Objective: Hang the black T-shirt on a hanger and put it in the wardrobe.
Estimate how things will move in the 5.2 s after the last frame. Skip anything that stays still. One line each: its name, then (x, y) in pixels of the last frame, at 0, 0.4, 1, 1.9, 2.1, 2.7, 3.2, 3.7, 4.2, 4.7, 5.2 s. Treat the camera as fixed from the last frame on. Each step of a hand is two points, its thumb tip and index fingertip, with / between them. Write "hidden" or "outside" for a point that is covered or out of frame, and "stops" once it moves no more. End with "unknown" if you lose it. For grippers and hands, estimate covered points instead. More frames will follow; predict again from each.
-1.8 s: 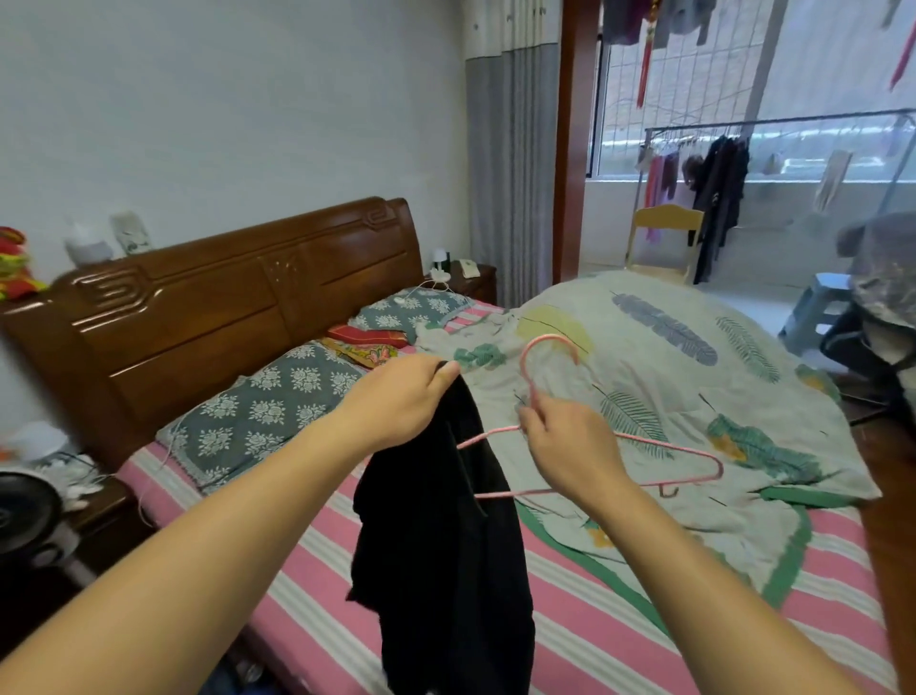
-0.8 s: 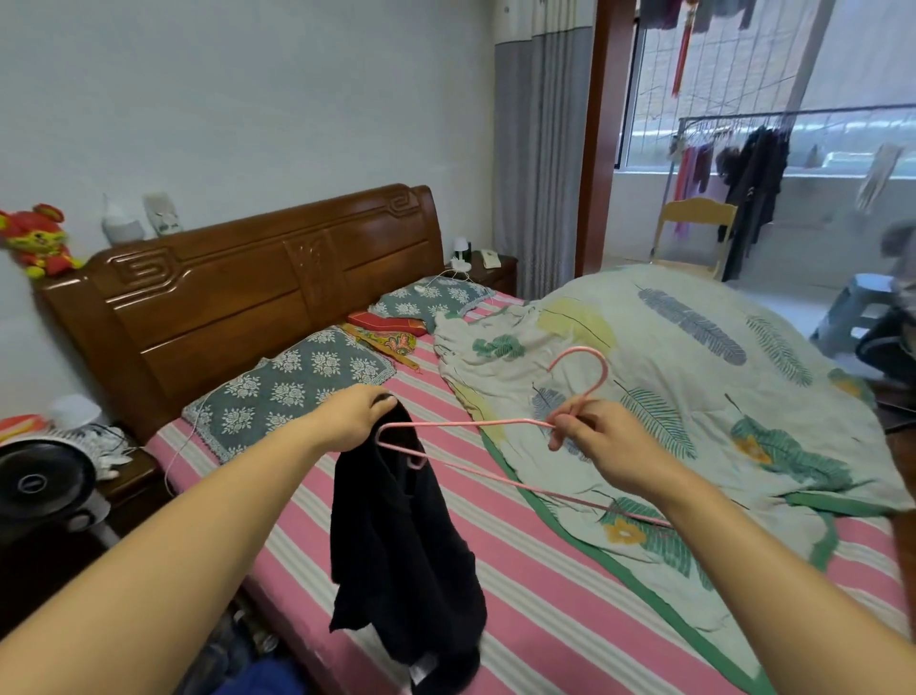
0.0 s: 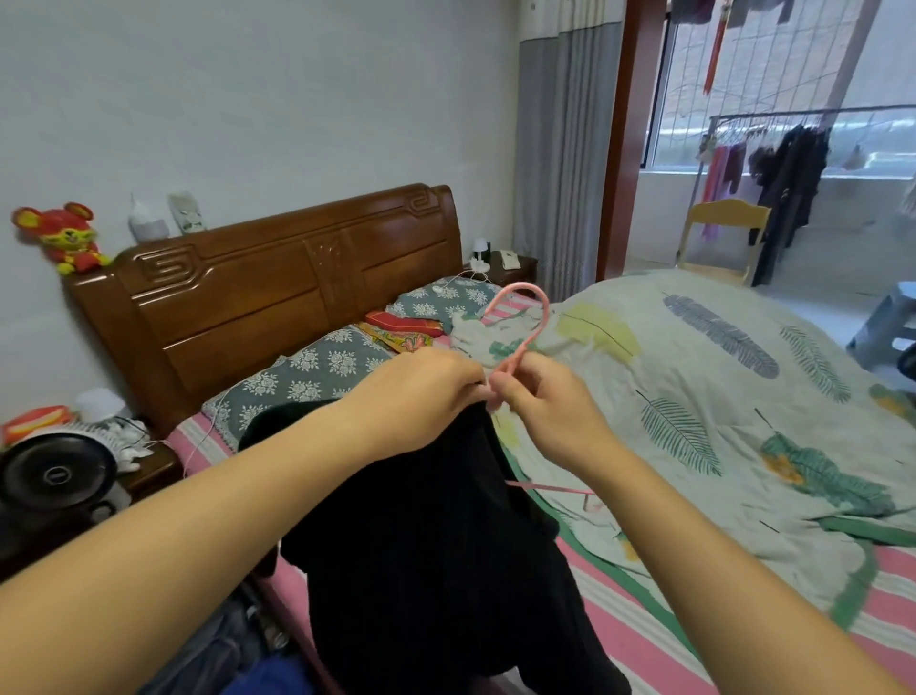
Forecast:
plain black T-shirt: (429, 552) (379, 557) (318, 580) outside outside outside hidden hidden hidden hidden hidden
light pink hanger: (504, 387) (430, 370) (125, 445) outside outside outside hidden hidden hidden hidden hidden
left hand: (491, 385)/(479, 400) (412, 357)/(424, 366) (92, 453)/(101, 442) outside outside unknown
right hand: (493, 370)/(495, 384) (429, 468)/(429, 451) (453, 424)/(439, 430) outside/(36, 569) outside outside unknown

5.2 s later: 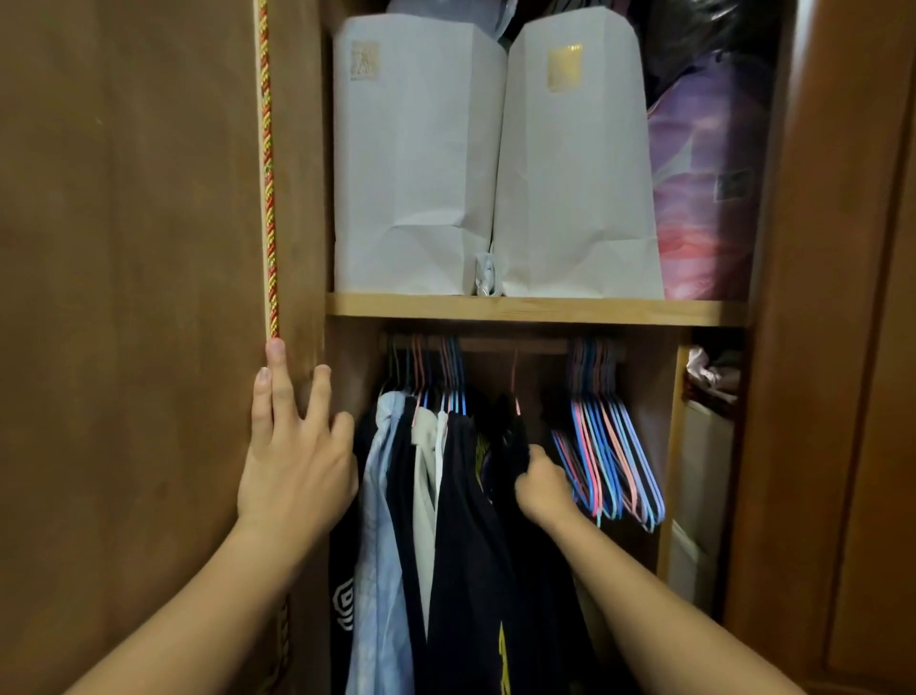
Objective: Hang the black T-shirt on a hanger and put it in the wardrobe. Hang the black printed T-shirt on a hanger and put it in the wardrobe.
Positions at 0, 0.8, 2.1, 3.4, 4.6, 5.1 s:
plain black T-shirt: (537, 566) (496, 569) hidden hidden hidden hidden
light pink hanger: (517, 401) (467, 392) hidden hidden hidden hidden
left hand: (336, 448)/(320, 445) (343, 467)/(327, 460) unknown
right hand: (528, 476)/(525, 455) (602, 468)/(597, 446) unknown

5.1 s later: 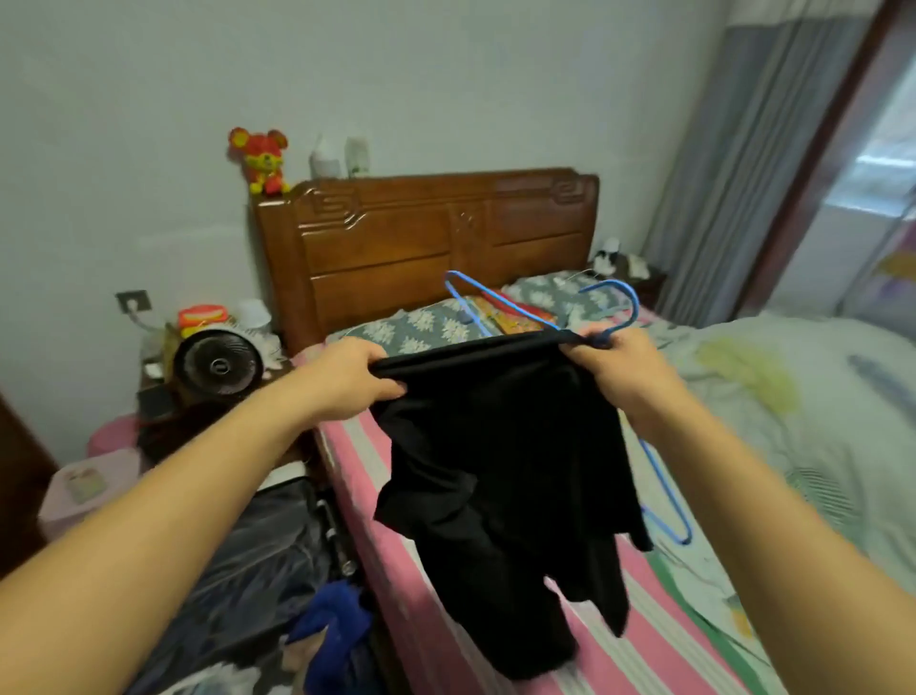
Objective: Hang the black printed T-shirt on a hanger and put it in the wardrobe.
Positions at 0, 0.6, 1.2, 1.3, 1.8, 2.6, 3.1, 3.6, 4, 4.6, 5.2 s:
blue hanger: (587, 351) (759, 411) (609, 495) (608, 485) (607, 425) (737, 584) (814, 674) (735, 542) (656, 473) (523, 450) (295, 399)
black printed T-shirt: (508, 480) (599, 510) (542, 566) (537, 563) (535, 574) (588, 618) (577, 659) (614, 611) (564, 604) (521, 575) (371, 572)
left hand: (404, 392)/(390, 392) (577, 402)/(581, 397) (590, 398)/(597, 394) (581, 413)/(597, 391) (509, 467)/(506, 449) (508, 516)/(541, 481) (559, 546)/(576, 502) (677, 499)/(692, 481) (646, 463)/(614, 464) (517, 454)/(484, 449) (221, 451)/(227, 425)
right hand: (561, 349)/(559, 355) (732, 391)/(736, 402) (568, 493)/(580, 483) (578, 478)/(590, 468) (584, 428)/(615, 427) (720, 546)/(705, 542) (803, 629)/(820, 663) (737, 504)/(741, 538) (711, 489)/(705, 501) (696, 473)/(670, 471) (418, 409)/(443, 408)

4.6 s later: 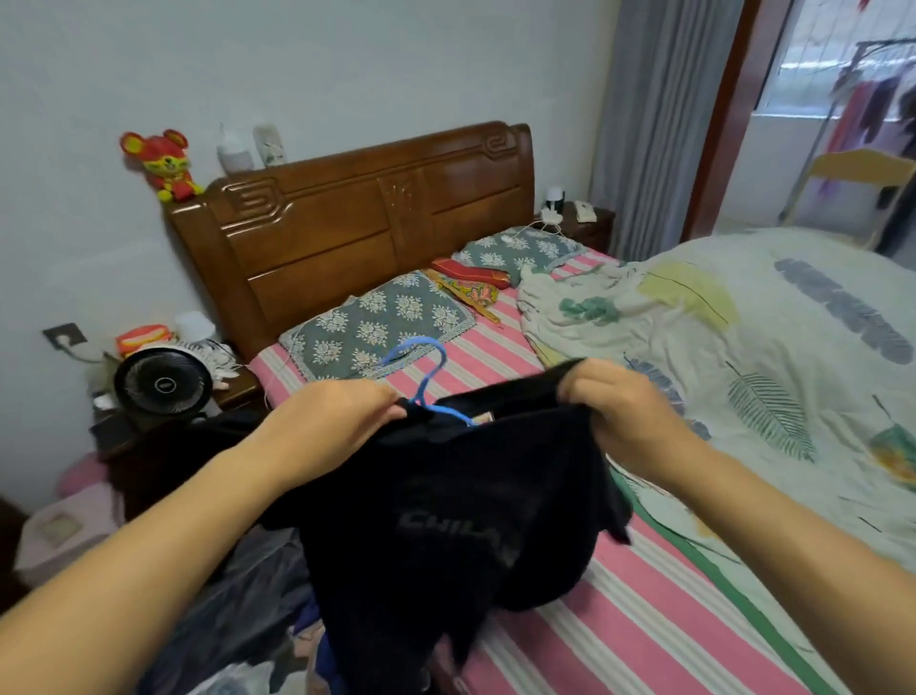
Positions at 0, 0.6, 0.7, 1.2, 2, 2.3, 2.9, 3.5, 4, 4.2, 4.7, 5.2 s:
blue hanger: (422, 406) (138, 400) (30, 427) outside hidden hidden hidden hidden hidden hidden hidden hidden
black printed T-shirt: (437, 523) (294, 542) (230, 582) outside outside outside outside outside hidden hidden hidden hidden
left hand: (409, 410)/(389, 412) (66, 462)/(93, 436) outside outside unknown
right hand: (592, 395)/(567, 399) (288, 384)/(328, 379) (226, 393)/(269, 388) outside outside outside outside unknown

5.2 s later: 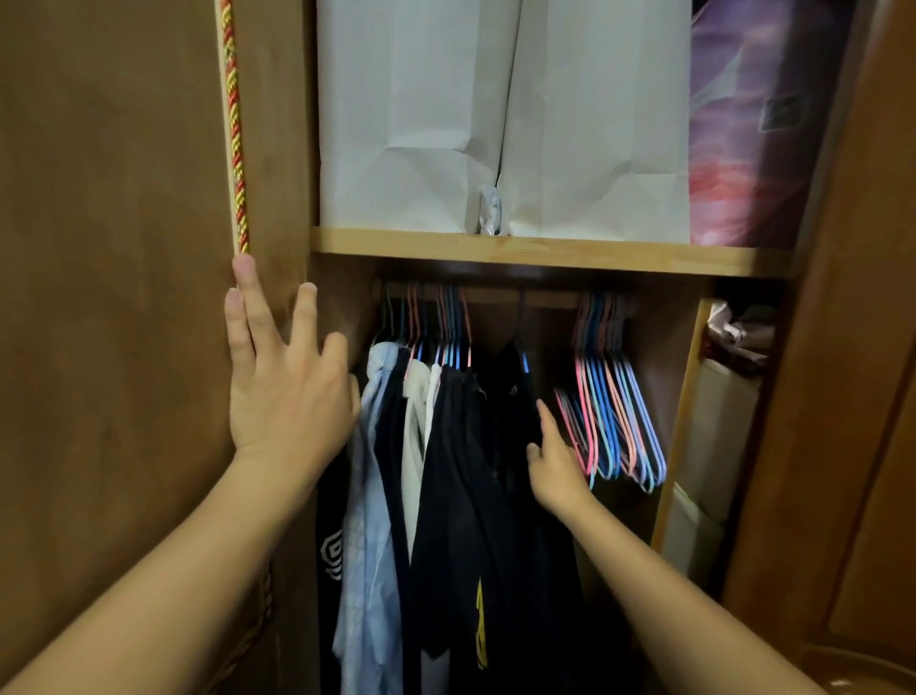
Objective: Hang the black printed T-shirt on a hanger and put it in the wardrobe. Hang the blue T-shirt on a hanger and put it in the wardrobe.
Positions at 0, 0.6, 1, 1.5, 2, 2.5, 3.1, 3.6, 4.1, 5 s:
blue hanger: (522, 358) (468, 351) (468, 351) (468, 351) hidden hidden hidden hidden hidden hidden
black printed T-shirt: (532, 523) (498, 527) (498, 527) (498, 527) (498, 527) hidden hidden hidden hidden hidden
bright pink hanger: (565, 408) (565, 408) (565, 408) (551, 372) outside outside hidden hidden hidden hidden
left hand: (331, 370)/(315, 369) (332, 374)/(321, 382) (336, 382)/(318, 384) (327, 381)/(313, 389) outside unknown
right hand: (531, 445)/(542, 397) (490, 452)/(479, 422) (599, 432)/(598, 407) (564, 399)/(565, 404) outside unknown

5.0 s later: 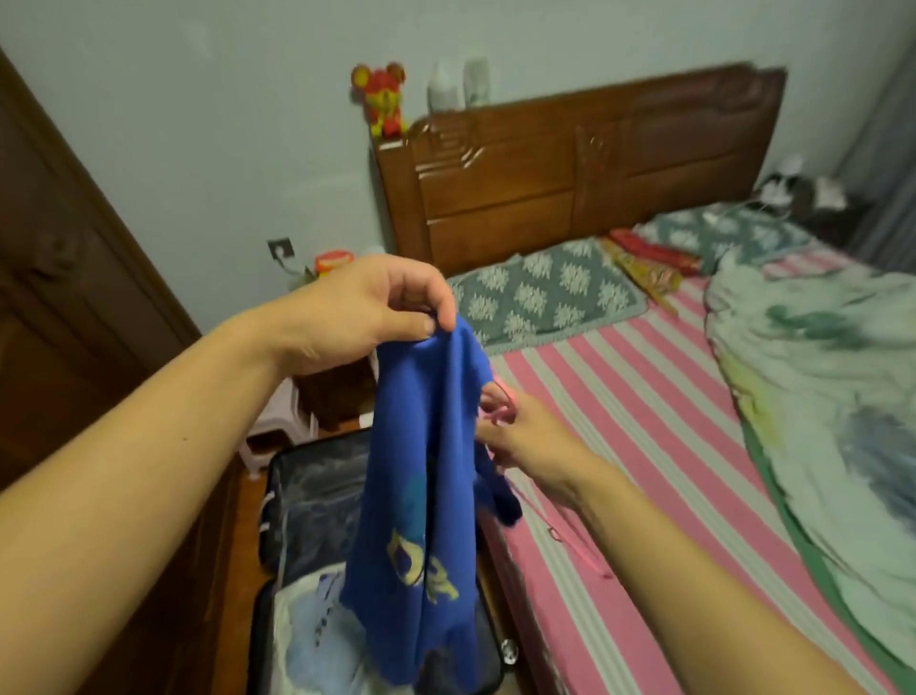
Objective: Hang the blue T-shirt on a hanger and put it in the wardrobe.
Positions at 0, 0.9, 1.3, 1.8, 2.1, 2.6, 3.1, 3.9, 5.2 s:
bright pink hanger: (522, 466) (741, 411) outside outside outside outside outside outside (603, 582)
blue printed T-shirt: (422, 502) (647, 387) (764, 472) outside outside outside outside outside (670, 665)
left hand: (435, 339)/(449, 335) (733, 95)/(856, 82) (636, 317)/(698, 297) outside outside (712, 508)/(776, 537) (625, 661)/(651, 617) outside (578, 568)/(573, 563)
right hand: (466, 433)/(464, 412) (684, 422)/(677, 407) outside outside outside outside outside outside (885, 693)/(860, 680)

